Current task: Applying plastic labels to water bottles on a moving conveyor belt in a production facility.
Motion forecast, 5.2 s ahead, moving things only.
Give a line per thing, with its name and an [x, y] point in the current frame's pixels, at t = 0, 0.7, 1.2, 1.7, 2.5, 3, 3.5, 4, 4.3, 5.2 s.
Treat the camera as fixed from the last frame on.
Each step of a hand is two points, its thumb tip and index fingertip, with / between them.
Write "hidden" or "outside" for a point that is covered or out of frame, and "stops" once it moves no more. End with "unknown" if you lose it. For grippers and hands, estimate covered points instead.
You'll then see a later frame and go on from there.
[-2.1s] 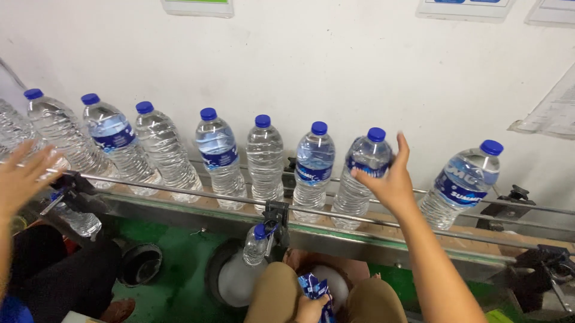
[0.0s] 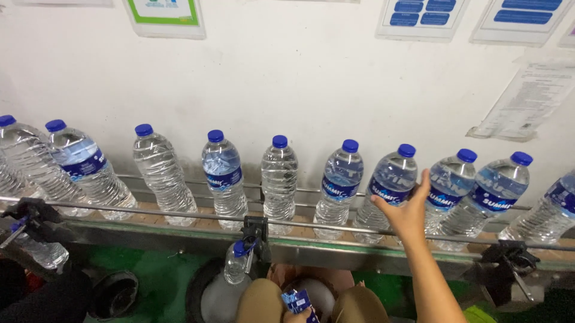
stack of blue plastic labels: [299, 303] [303, 299] [228, 175] [283, 284] [314, 295] [311, 317] [305, 320] [306, 317] [306, 320] [307, 322]
blue plastic label sleeve: [391, 188] [458, 192] [458, 192] [458, 192] hidden hidden hidden hidden hidden hidden
blue plastic label sleeve: hidden [325, 300] [379, 144] [404, 178] [483, 183] [483, 183] [483, 183] hidden hidden hidden
blue plastic label sleeve: hidden hidden hidden hidden [350, 277] [385, 151] [437, 187] stops
blue plastic label sleeve: hidden hidden hidden hidden hidden hidden hidden [327, 256] [330, 142] [390, 191]
left hand: [312, 306]/[303, 311] [318, 295]/[318, 306] [257, 184]/[219, 165] [296, 276]/[291, 270] [326, 278]/[326, 278] [322, 320]/outside [313, 308]/[311, 317] [316, 304]/[318, 314] [316, 315]/[314, 315] [317, 318]/[312, 322]
right hand: [373, 197]/[429, 170] [330, 307]/[322, 305] [371, 158]/[378, 137] [388, 186]/[446, 152] [353, 304]/[355, 301] [367, 165]/[381, 142] [385, 227]/[426, 214] [326, 277]/[325, 276] [327, 153]/[334, 144] outside/[341, 292]

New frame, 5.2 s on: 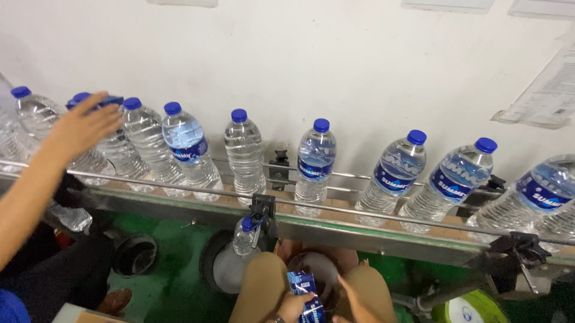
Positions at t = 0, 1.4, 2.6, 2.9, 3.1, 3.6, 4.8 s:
stack of blue plastic labels: [305, 293] [302, 288] [308, 291] [308, 294] [309, 293] [307, 295] [319, 262]
blue plastic label sleeve: hidden [336, 119] [447, 182] [447, 182] [447, 182] [447, 182] hidden
blue plastic label sleeve: hidden hidden [322, 265] [383, 107] [364, 133] [404, 151] [528, 184]
left hand: [315, 289]/[310, 293] [311, 286]/[308, 287] [317, 279]/[320, 285] [316, 291]/[320, 291] [318, 291]/[319, 292] [314, 289]/[315, 289] [334, 256]/[329, 255]
right hand: [329, 314]/[339, 268] [336, 140]/[344, 120] [325, 259]/[322, 263] [380, 127]/[385, 129] [362, 141]/[375, 123] [389, 157]/[460, 124] [357, 266]/[353, 264]

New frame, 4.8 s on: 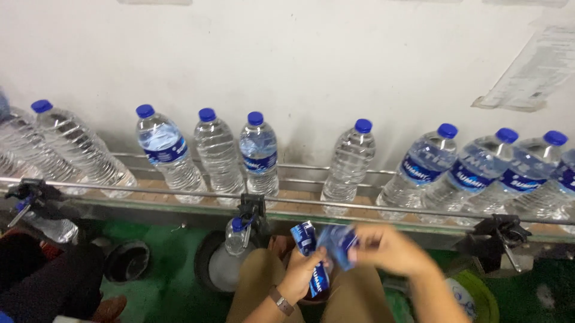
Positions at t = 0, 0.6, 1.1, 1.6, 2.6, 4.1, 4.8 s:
stack of blue plastic labels: [311, 256] [313, 258] [304, 247] [317, 277] [301, 285] stops
blue plastic label sleeve: [338, 244] [390, 158] [435, 171] [435, 171] [435, 171] hidden hidden
blue plastic label sleeve: hidden hidden [327, 239] [312, 119] [519, 176] stops
blue plastic label sleeve: hidden hidden hidden hidden hidden [343, 161] [465, 182]
left hand: [325, 249]/[321, 248] [319, 245]/[315, 240] [317, 231]/[316, 236] [325, 268]/[325, 267] [311, 281]/[307, 282] stops
right hand: [347, 257]/[343, 255] [375, 165]/[435, 132] [330, 236]/[326, 241] [328, 124]/[335, 112] [326, 265]/[331, 250] [335, 163]/[386, 133] [379, 202]/[419, 191]

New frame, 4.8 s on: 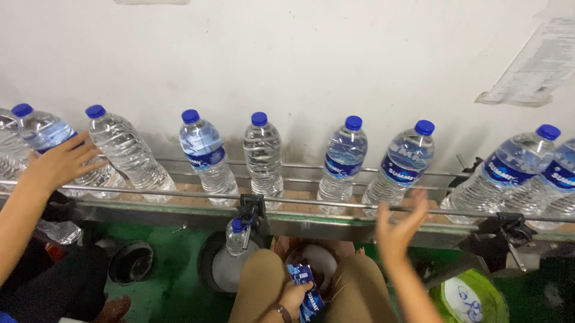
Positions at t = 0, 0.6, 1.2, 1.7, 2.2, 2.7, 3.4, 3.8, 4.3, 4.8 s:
blue plastic label sleeve: hidden [316, 279] [355, 125] [379, 171] [426, 173] [426, 173] [426, 173] [426, 173] hidden hidden
blue plastic label sleeve: hidden hidden hidden hidden [303, 264] [296, 128] [367, 167] stops
blue plastic label sleeve: hidden hidden hidden hidden hidden hidden hidden hidden [317, 278] [350, 119]
left hand: [312, 280]/[309, 280] [312, 270]/[316, 278] [313, 279]/[311, 281] [311, 273]/[309, 278] [310, 268]/[314, 276] [312, 277]/[313, 280] [312, 280]/[312, 282] [311, 273]/[304, 280] [308, 272]/[313, 282] [317, 283]/[319, 285]
right hand: [384, 199]/[425, 188] [317, 279]/[316, 282] [352, 133]/[360, 116] [367, 184]/[426, 160] [308, 267]/[307, 265] [302, 135]/[312, 119] [324, 269]/[332, 248] [326, 269]/[324, 269] [320, 274]/[318, 274] [351, 130]/[359, 116]

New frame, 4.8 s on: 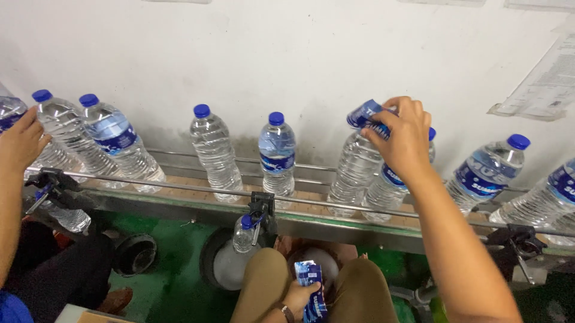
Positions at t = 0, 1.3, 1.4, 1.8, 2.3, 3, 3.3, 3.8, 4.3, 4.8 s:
blue plastic label sleeve: [370, 119] [469, 176] [469, 176] [469, 176] [469, 176] [469, 176] hidden hidden hidden hidden
blue plastic label sleeve: hidden hidden [318, 285] [398, 146] [382, 143] [433, 172] stops
blue plastic label sleeve: hidden hidden hidden hidden hidden hidden hidden [325, 264] [357, 132] [392, 173]
left hand: [320, 282]/[321, 285] [317, 277]/[317, 282] [313, 270]/[317, 279] [311, 277]/[317, 280] [316, 279]/[311, 282] [315, 282]/[313, 281] [315, 279]/[315, 276] [316, 271]/[319, 283] [317, 283]/[320, 285] [319, 282]/[315, 280]
right hand: [364, 132]/[372, 119] [309, 288]/[305, 280] [314, 287]/[313, 288] [385, 158]/[386, 154] [366, 158]/[414, 117] [381, 227]/[405, 219] [318, 270]/[325, 252] [321, 267]/[320, 270] [350, 145]/[362, 121] [370, 195]/[426, 178]

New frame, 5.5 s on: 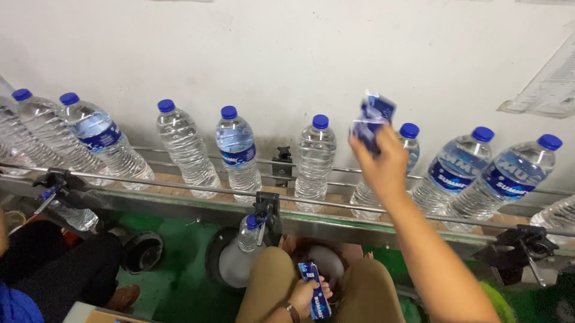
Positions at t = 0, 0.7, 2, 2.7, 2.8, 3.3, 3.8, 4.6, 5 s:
stack of blue plastic labels: [314, 287] [316, 287] [315, 287] [317, 286] [316, 286] [317, 289] [318, 284] [312, 283] [284, 198]
blue plastic label sleeve: [373, 121] [374, 172] [551, 188] [551, 188] [551, 188] [551, 188] [551, 188] hidden hidden
blue plastic label sleeve: hidden hidden [336, 262] [396, 137] [403, 136] [436, 152] [542, 177] stops
blue plastic label sleeve: hidden hidden hidden hidden hidden hidden hidden [333, 284] [489, 121]
left hand: [318, 283]/[324, 280] [324, 281]/[323, 281] [325, 271]/[327, 282] [326, 287]/[328, 288] [326, 286]/[326, 285] [325, 287]/[324, 285] [326, 279]/[323, 279] [326, 281]/[327, 287] [311, 204]/[300, 198]
right hand: [351, 139]/[358, 135] [357, 179]/[410, 153] [330, 263]/[326, 263] [382, 139]/[393, 124] [391, 137]/[400, 124] [416, 154]/[486, 138] [416, 196]/[485, 190] [337, 278]/[339, 282] [456, 137]/[465, 130]

